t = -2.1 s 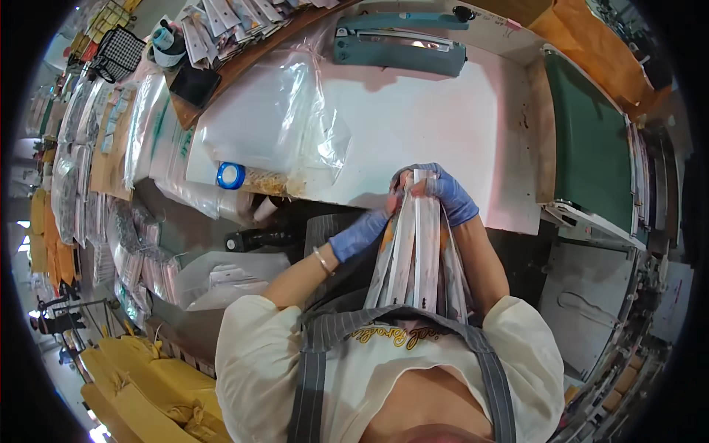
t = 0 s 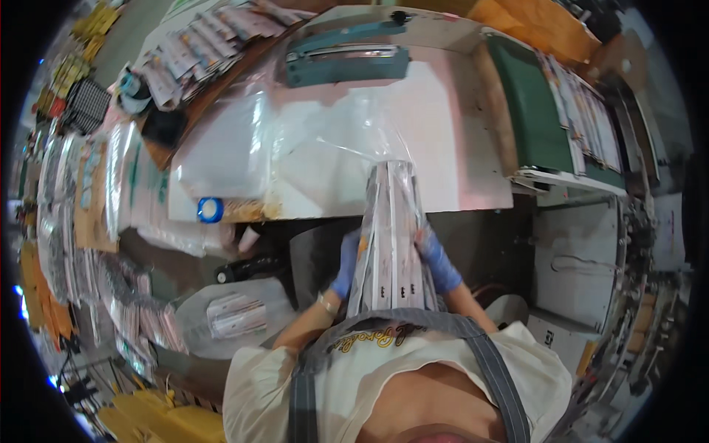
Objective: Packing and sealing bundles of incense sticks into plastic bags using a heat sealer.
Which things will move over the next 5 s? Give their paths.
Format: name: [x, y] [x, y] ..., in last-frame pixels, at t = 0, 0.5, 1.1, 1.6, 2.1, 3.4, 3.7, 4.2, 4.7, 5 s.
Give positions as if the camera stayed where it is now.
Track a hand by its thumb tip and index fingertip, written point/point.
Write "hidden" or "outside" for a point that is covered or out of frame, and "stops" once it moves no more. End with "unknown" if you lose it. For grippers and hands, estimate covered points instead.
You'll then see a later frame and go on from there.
bundle of incense packets: [392, 238] [362, 89] [397, 96] [406, 118] [404, 127] [353, 134] [336, 149] [329, 154] stops
clear plastic bag: [390, 216] [363, 99] [397, 93] [406, 114] [399, 113] [351, 129] [334, 144] [328, 150] stops
clear plastic bag: hidden hidden hidden hidden hidden hidden [230, 151] [230, 140] [248, 133] [245, 149]
left hand: [358, 241]/[363, 235] [294, 77]/[297, 66] [343, 22]/[351, 11] [382, 82]/[372, 72] [414, 110]/[404, 83] [223, 207]/[210, 206] [231, 155]/[223, 155] [234, 132]/[234, 141] [248, 139]/[242, 137] [254, 157]/[236, 122]
right hand: [404, 240]/[398, 223] [439, 99]/[433, 91] [466, 57]/[463, 55] [492, 69]/[492, 62] [403, 25]/[406, 21] [366, 126]/[371, 103] [358, 161]/[358, 133] [297, 139]/[302, 137] [294, 130]/[297, 129] [304, 163]/[305, 151]

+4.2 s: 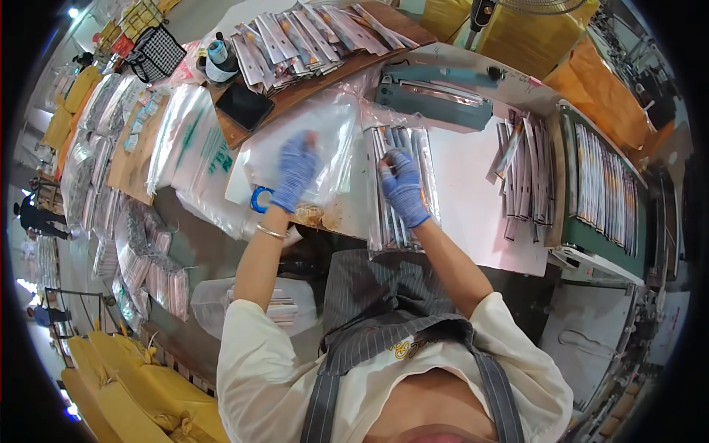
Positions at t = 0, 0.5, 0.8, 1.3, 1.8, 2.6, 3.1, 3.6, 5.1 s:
bundle of incense packets: [525, 172] [525, 172] [525, 172] [525, 172] [521, 171] [481, 177] [514, 214] [523, 205] [456, 259]
clear plastic bag: [316, 144] [338, 144] [333, 159] [369, 154] [369, 154] [369, 154] [369, 154] [369, 154] [467, 248]
left hand: [322, 137]/[317, 145] [334, 149]/[328, 144] [333, 167]/[328, 129] [450, 204]/[462, 186] [512, 174]/[504, 155] [517, 167]/[486, 140] [495, 275]/[502, 225] [515, 240]/[531, 163] [443, 241]/[461, 250]
right hand: [380, 163]/[384, 163] [380, 155]/[382, 155] [381, 189]/[386, 179] [511, 153]/[523, 138] [580, 163]/[579, 167] [513, 156]/[518, 160] [503, 268]/[523, 229] [528, 239]/[558, 181] [486, 239]/[479, 223]

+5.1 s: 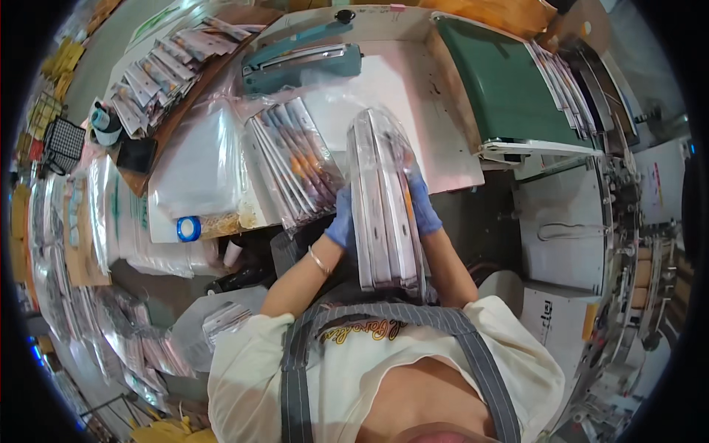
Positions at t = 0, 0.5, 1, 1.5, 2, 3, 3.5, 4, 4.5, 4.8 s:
bundle of incense packets: [295, 162] [295, 162] [295, 162] [295, 162] [295, 162] [240, 260] hidden hidden hidden hidden
clear plastic bag: [292, 158] [292, 158] [292, 158] [292, 158] [292, 158] [235, 256] hidden hidden hidden hidden
bundle of incense packets: [385, 205] [373, 143] [390, 90] [366, 118] [303, 123] [256, 214] [224, 323] hidden hidden hidden
clear plastic bag: [382, 188] [373, 150] [394, 80] [360, 100] [304, 115] [230, 223] [208, 336] hidden hidden hidden
large clear plastic sack: [216, 323] [216, 323] [216, 323] [216, 323] [216, 323] [216, 323] [231, 331] [241, 345] [241, 316] [240, 366]
teal heat sealer: [301, 62] [301, 62] [301, 62] [286, 57] [292, 60] [304, 67] stops
left hand: [361, 193]/[382, 194] [337, 143]/[335, 130] [383, 55]/[387, 59] [353, 81]/[351, 80] [284, 92]/[281, 87] [252, 274]/[198, 261] [205, 344]/[197, 329] [215, 353]/[196, 336] [203, 328]/[194, 328] [251, 408]/[250, 405]
right hand: [401, 173]/[392, 161] [420, 159]/[417, 146] [421, 73]/[429, 55] outside [338, 27]/[335, 27] [299, 277]/[287, 219] [258, 330]/[225, 300] [219, 354]/[209, 344] [292, 291]/[284, 278] [229, 303]/[227, 304]

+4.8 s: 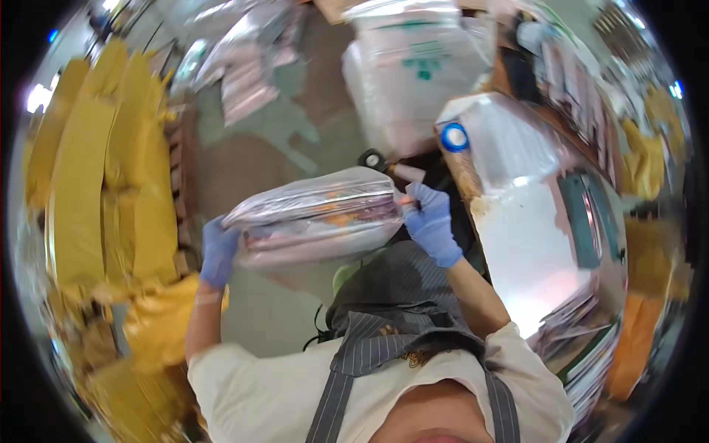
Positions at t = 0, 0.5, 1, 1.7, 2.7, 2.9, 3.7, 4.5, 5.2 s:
large clear plastic sack: [316, 217] [282, 270] [309, 279] [308, 262] [304, 270] [301, 273] [303, 280] [303, 277] [308, 296]
black and yellow bag-stitching machine: [379, 166] [379, 166] [379, 166] [379, 166] [348, 198] [341, 206] [285, 249] [223, 302] [198, 293]
left hand: [239, 224]/[241, 220] [320, 273]/[306, 248] [334, 299]/[324, 270] [362, 256]/[353, 242] [370, 251]/[370, 240] [373, 250]/[371, 234] [298, 284]/[296, 281] [269, 311]/[261, 302] [276, 294]/[280, 285]
right hand: [410, 203]/[408, 202] [341, 221]/[339, 221] [366, 257]/[359, 255] [369, 237]/[370, 230] [373, 232]/[368, 205] [362, 227]/[370, 213] [303, 246]/[318, 241] [245, 293]/[264, 285] [247, 271]/[254, 262]

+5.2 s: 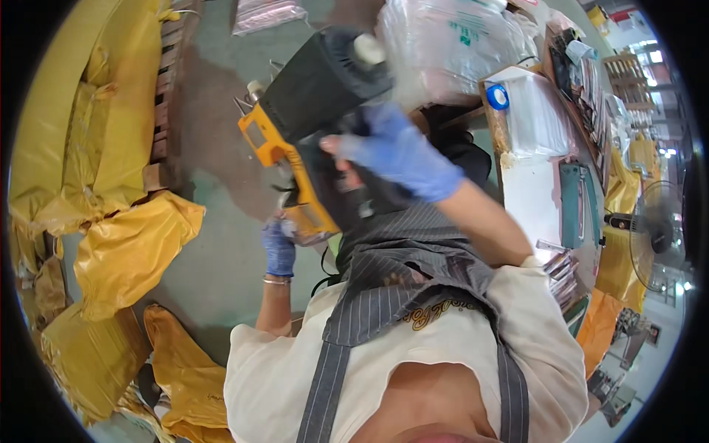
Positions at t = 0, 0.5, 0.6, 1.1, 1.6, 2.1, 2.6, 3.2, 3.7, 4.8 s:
large clear plastic sack: [308, 225] [346, 186] [334, 191] outside hidden hidden hidden hidden hidden hidden
black and yellow bag-stitching machine: [321, 127] [417, 97] [437, 115] stops
bundle of incense packets: [557, 275] [557, 275] [557, 275] [557, 275] [557, 275] [542, 286] [512, 258] [592, 251] [519, 243] [526, 240]
left hand: [274, 217]/[278, 208] [280, 219]/[263, 229] [271, 203]/[267, 210] unknown
right hand: [329, 145]/[333, 139] [400, 118]/[407, 119] [388, 129]/[401, 134] [416, 11]/outside [579, 117]/[596, 126] [556, 287]/[545, 307] [518, 267]/[510, 262] [582, 256]/[604, 258] [554, 228]/[544, 219] [547, 220]/[540, 212]

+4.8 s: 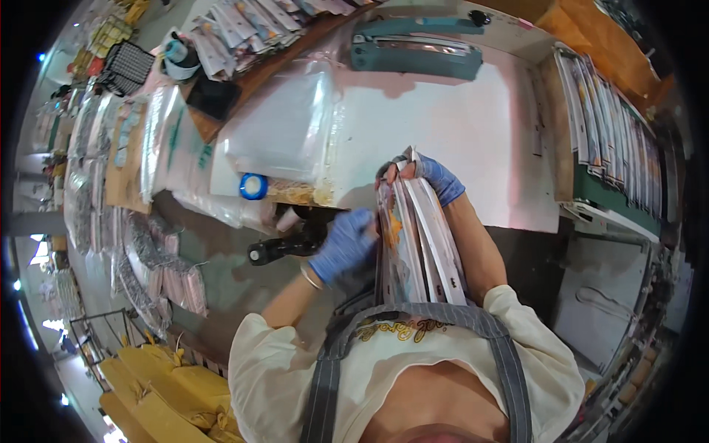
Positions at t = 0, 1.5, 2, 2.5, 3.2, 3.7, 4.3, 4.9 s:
bundle of incense packets: [417, 235] [388, 261] [431, 228] [429, 155] [454, 109] [428, 112] [411, 121] [390, 134]
clear plastic bag: [282, 127] [322, 163] [427, 198] [427, 158] [449, 89] [427, 105] [411, 115] [391, 129]
bundle of incense packets: hidden [518, 115] [518, 115] [518, 115] [518, 115] [518, 115] [518, 115] [503, 107]
left hand: [367, 221]/[366, 212] [330, 240]/[340, 214] [405, 205]/[425, 208] [378, 138]/[385, 128] [452, 111]/[433, 75] [424, 76]/[423, 73] [393, 110]/[386, 98] [500, 88]/[474, 80]
right hand: [407, 175]/[394, 180] [329, 189]/[316, 171] [449, 199]/[439, 189] [487, 189]/[488, 176] [474, 23]/[480, 24] outside [477, 35]/[479, 31] [529, 83]/[548, 83]

